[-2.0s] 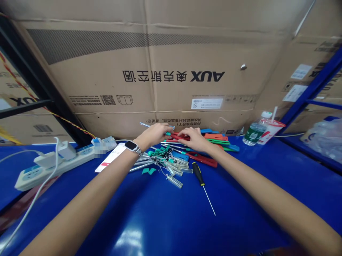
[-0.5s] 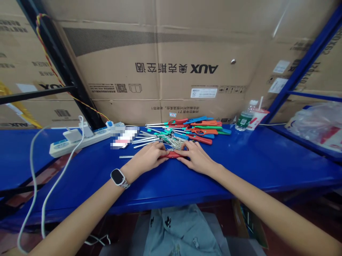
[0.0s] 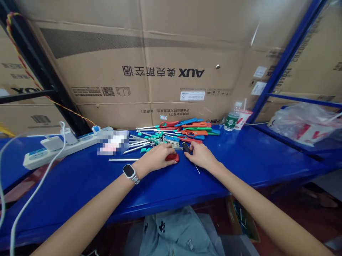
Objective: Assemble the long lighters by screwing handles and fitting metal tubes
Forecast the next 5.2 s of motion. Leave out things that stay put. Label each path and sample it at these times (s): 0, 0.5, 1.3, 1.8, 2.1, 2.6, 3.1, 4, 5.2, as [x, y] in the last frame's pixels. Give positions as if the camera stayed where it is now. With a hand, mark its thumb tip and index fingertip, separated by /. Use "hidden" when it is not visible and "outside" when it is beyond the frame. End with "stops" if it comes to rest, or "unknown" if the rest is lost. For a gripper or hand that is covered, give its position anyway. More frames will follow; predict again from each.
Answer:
red long lighter: [169, 157] [163, 159] [163, 158] [162, 159] [153, 162] stops
black and yellow screwdriver: [188, 151] [169, 128] [175, 132] [174, 132] [171, 132] stops
left hand: [176, 161]/[175, 157] [173, 161]/[171, 156] [173, 161]/[172, 156] [174, 161]/[172, 155] [172, 128]/[175, 124] [173, 127]/[174, 126] [173, 127]/[175, 124] [175, 129]/[175, 125] [177, 131]/[171, 124]
right hand: [186, 152]/[191, 150] [164, 134]/[172, 132] [165, 138]/[170, 138] [168, 141]/[170, 142] [167, 141]/[167, 143] [165, 141]/[170, 143] stops

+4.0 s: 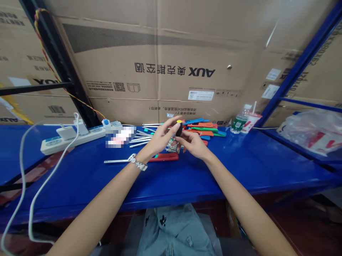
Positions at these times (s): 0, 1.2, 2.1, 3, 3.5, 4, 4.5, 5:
red long lighter: [161, 157] [161, 157] [161, 157] [161, 157] [161, 157] [161, 157] [168, 158] [169, 158]
black and yellow screwdriver: [178, 131] [177, 131] [183, 130] [176, 131] [177, 130] [184, 128] [190, 143] [184, 134]
left hand: [183, 127]/[183, 123] [184, 129]/[179, 122] [182, 128]/[181, 120] [183, 131]/[180, 123] [181, 131]/[181, 123] [173, 129]/[171, 132] [176, 153]/[176, 155] [175, 153]/[175, 155]
right hand: [173, 139]/[174, 140] [172, 140]/[176, 140] [171, 138]/[174, 135] [171, 140]/[177, 141] [171, 140]/[174, 141] [177, 134]/[178, 135] [188, 145]/[194, 150] [177, 137]/[183, 141]

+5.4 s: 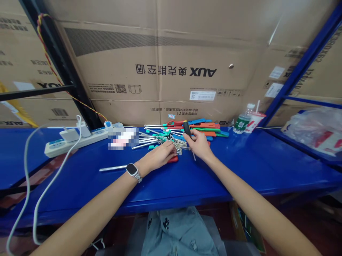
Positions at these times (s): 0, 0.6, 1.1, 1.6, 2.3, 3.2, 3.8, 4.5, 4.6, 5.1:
red long lighter: [170, 160] [174, 151] [166, 146] [172, 153] [177, 152] [178, 132] [178, 162] stops
black and yellow screwdriver: [188, 132] [193, 143] [191, 144] [188, 146] stops
small green plastic collar: hidden hidden [158, 161] [177, 171] [181, 169] [167, 133] [166, 138] [163, 133] [163, 132] [156, 121]
left hand: [176, 153]/[175, 157] [178, 145]/[177, 148] [175, 123]/[172, 127] [167, 136]/[166, 140] [164, 137]/[162, 143] [168, 135]/[167, 132] [168, 129]/[163, 142] [164, 126]/[165, 135] [165, 127]/[167, 136] [156, 114]/[158, 121]
right hand: [182, 136]/[187, 139] [186, 142]/[188, 143] [170, 126]/[171, 128] [167, 133]/[168, 135] [171, 132]/[172, 133] [192, 124]/[195, 127] [165, 140]/[164, 150] [163, 138]/[165, 146] stops

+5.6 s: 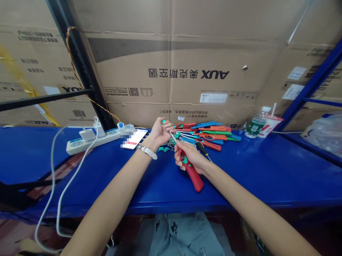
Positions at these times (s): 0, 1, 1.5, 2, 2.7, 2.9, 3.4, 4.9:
red long lighter: [189, 168] [190, 170] [194, 159] [185, 145] [179, 145] [179, 141] [176, 132] [169, 131]
small green plastic collar: [164, 122] [150, 113] hidden hidden hidden hidden hidden hidden
left hand: [166, 117]/[163, 123] [152, 109]/[152, 115] [172, 135]/[168, 133] [177, 131]/[176, 131] [171, 130]/[171, 130] [170, 129]/[171, 129] [168, 126]/[169, 127] [151, 120]/[153, 121]
right hand: [175, 140]/[176, 149] [175, 141]/[177, 151] [183, 135]/[181, 142] [171, 138]/[171, 139] [176, 145]/[177, 140] [177, 139]/[175, 134] [178, 132]/[175, 131] [175, 134]/[172, 128]

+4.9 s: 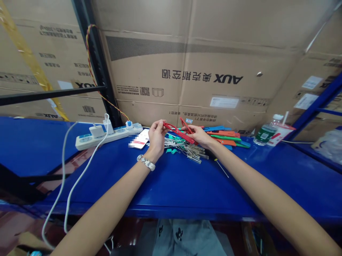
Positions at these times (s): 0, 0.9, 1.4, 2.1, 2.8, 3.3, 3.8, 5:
red long lighter: [179, 133] [197, 134] [210, 122] hidden hidden hidden hidden hidden
black and yellow screwdriver: [215, 159] [215, 159] [215, 159] [215, 159] [215, 159] [215, 159] [215, 159] [207, 133]
red long lighter: hidden hidden hidden [197, 120] [195, 151] [193, 164] [198, 164] [198, 163]
left hand: [163, 120]/[165, 122] [190, 126]/[191, 130] [207, 122]/[204, 124] [185, 125]/[187, 125] [184, 159]/[181, 158] [188, 173]/[187, 161] [193, 166]/[192, 163] [200, 166]/[195, 163]
right hand: [184, 136]/[181, 130] [200, 140]/[194, 132] [216, 124]/[209, 120] [200, 128]/[196, 121] [194, 158]/[188, 149] [195, 168]/[192, 162] [196, 162]/[191, 155] [200, 138]/[201, 131]

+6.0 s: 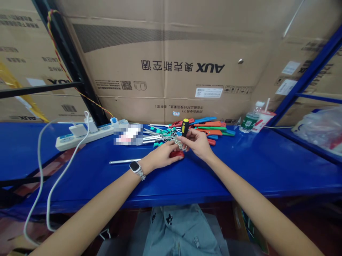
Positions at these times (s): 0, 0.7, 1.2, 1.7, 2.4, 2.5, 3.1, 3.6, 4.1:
left hand: [184, 157]/[182, 155] [182, 144]/[181, 140] [194, 126]/[187, 122] [193, 129]/[183, 126] [187, 127]/[188, 123] [188, 128]/[188, 124] [191, 130]/[186, 126] [193, 129]/[183, 125] [192, 129]/[184, 122]
right hand: [178, 137]/[186, 140] [180, 136]/[181, 137] [177, 137]/[184, 136] [176, 136]/[180, 135] [179, 136]/[180, 138] [178, 137]/[179, 136] [177, 137]/[182, 135] stops

